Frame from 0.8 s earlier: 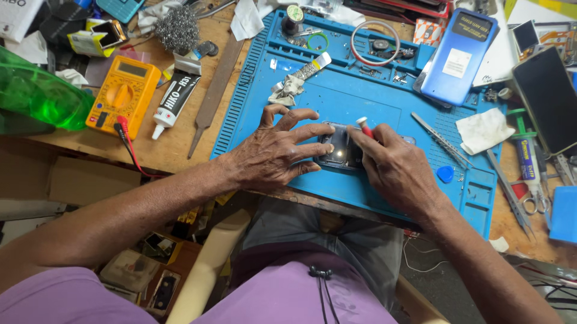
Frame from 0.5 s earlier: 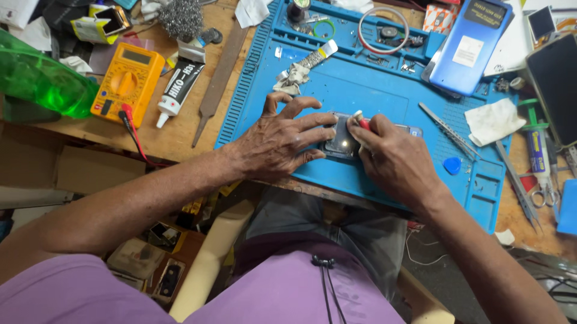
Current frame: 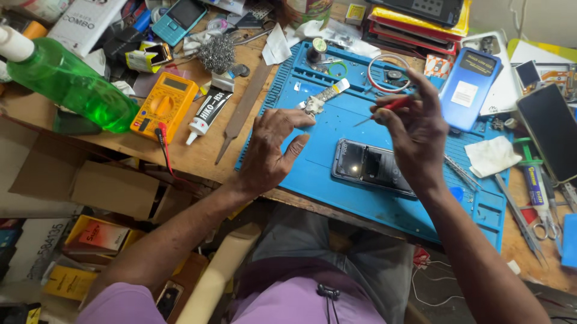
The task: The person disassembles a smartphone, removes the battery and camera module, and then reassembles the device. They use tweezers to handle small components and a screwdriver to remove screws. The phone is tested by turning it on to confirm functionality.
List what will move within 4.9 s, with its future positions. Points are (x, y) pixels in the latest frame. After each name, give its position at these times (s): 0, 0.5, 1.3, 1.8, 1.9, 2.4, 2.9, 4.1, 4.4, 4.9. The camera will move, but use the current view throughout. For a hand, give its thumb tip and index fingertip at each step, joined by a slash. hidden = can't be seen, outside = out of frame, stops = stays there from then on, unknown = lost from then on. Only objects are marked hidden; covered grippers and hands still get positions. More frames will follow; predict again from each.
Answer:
red-handled precision screwdriver: (388, 109) (365, 108) (386, 166) (386, 166) (386, 166) (391, 168) (386, 169) (356, 159) (361, 146) (362, 153)
left hand: (307, 138)/(311, 123) (308, 134)/(312, 120) (321, 172)/(337, 163) (315, 175)/(336, 161) (315, 174)/(336, 161) (317, 173)/(333, 162) (315, 174)/(333, 160) (334, 173)/(344, 129) stops
right hand: (382, 111)/(409, 68) (360, 111)/(381, 72) (377, 169)/(402, 150) (378, 170)/(402, 151) (379, 171)/(404, 151) (381, 172)/(406, 152) (374, 173)/(399, 150) (348, 165)/(339, 135) (353, 154)/(358, 126) (348, 159)/(355, 126)

